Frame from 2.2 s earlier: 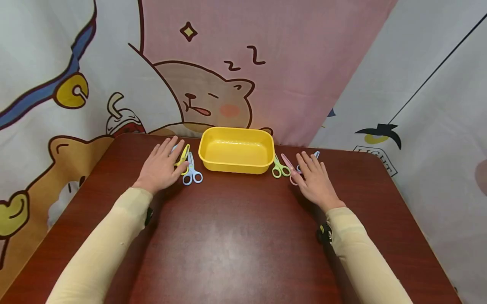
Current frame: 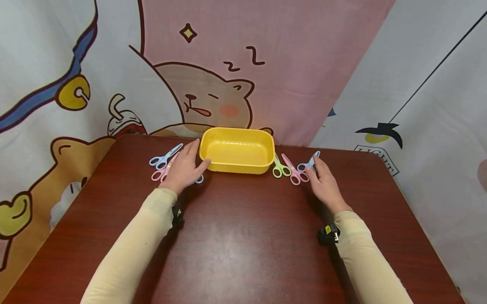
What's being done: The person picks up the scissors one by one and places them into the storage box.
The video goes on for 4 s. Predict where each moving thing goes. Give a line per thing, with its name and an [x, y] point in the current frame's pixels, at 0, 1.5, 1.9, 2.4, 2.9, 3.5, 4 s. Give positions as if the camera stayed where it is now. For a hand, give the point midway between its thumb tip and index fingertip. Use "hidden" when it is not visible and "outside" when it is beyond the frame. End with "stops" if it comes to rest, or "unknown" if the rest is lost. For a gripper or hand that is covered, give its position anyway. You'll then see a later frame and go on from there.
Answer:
right hand: [317, 162] [324, 164] [323, 166] [323, 166] [320, 168] [321, 170] [323, 172]

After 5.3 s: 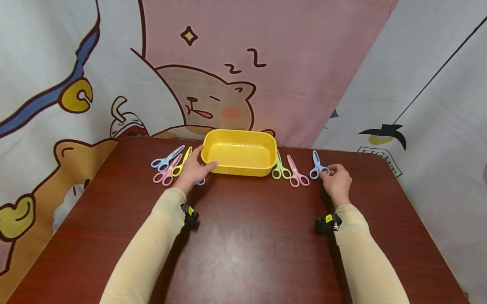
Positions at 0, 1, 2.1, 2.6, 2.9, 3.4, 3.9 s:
light blue scissors: [319, 166] [320, 166] [314, 163] [308, 160] [305, 158] [300, 157] [294, 155]
right hand: [332, 170] [331, 168] [329, 165] [324, 162] [321, 161] [317, 159] [311, 156]

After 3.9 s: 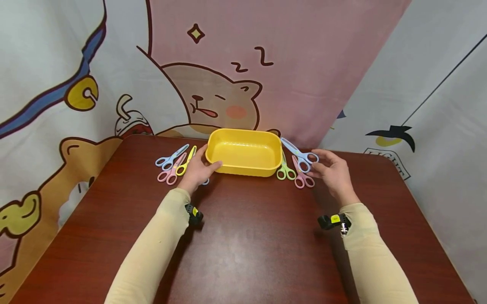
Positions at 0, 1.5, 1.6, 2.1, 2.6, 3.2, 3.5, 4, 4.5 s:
light blue scissors: [300, 155] [288, 150] [287, 150] [283, 150] [279, 150] [272, 150] [270, 150] [267, 148] [263, 147]
right hand: [318, 157] [306, 153] [304, 153] [301, 152] [297, 152] [290, 151] [288, 150] [285, 149] [280, 147]

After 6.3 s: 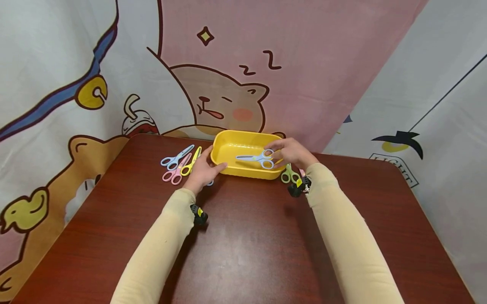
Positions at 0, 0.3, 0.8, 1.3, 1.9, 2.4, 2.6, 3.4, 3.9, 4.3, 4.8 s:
light blue scissors: [257, 159] [255, 160] [252, 165] stops
right hand: [274, 154] [272, 156] [269, 160] [268, 162] [269, 160] [270, 157] [270, 156] [276, 155] [284, 156] [289, 157] [294, 160]

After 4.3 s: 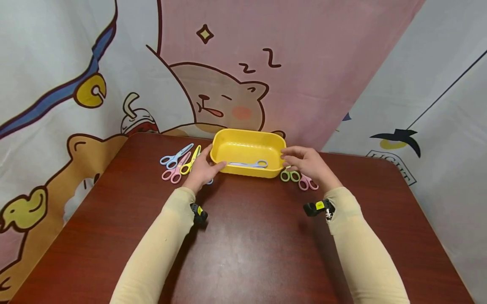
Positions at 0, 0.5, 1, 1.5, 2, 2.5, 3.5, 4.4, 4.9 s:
right hand: [288, 155] [294, 158] [303, 160] [308, 164] [313, 170] [318, 174] [318, 179] [313, 182] [313, 181]

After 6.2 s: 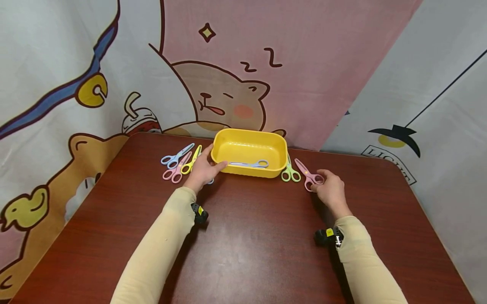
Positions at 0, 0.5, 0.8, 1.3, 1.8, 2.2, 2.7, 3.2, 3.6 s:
pink scissors: [308, 175] [308, 174] [309, 174] [312, 172] [312, 171] [313, 170] [312, 168] stops
right hand: [321, 179] [320, 178] [321, 178] [322, 176] [324, 174] [323, 173] [323, 171] [323, 169] [323, 167]

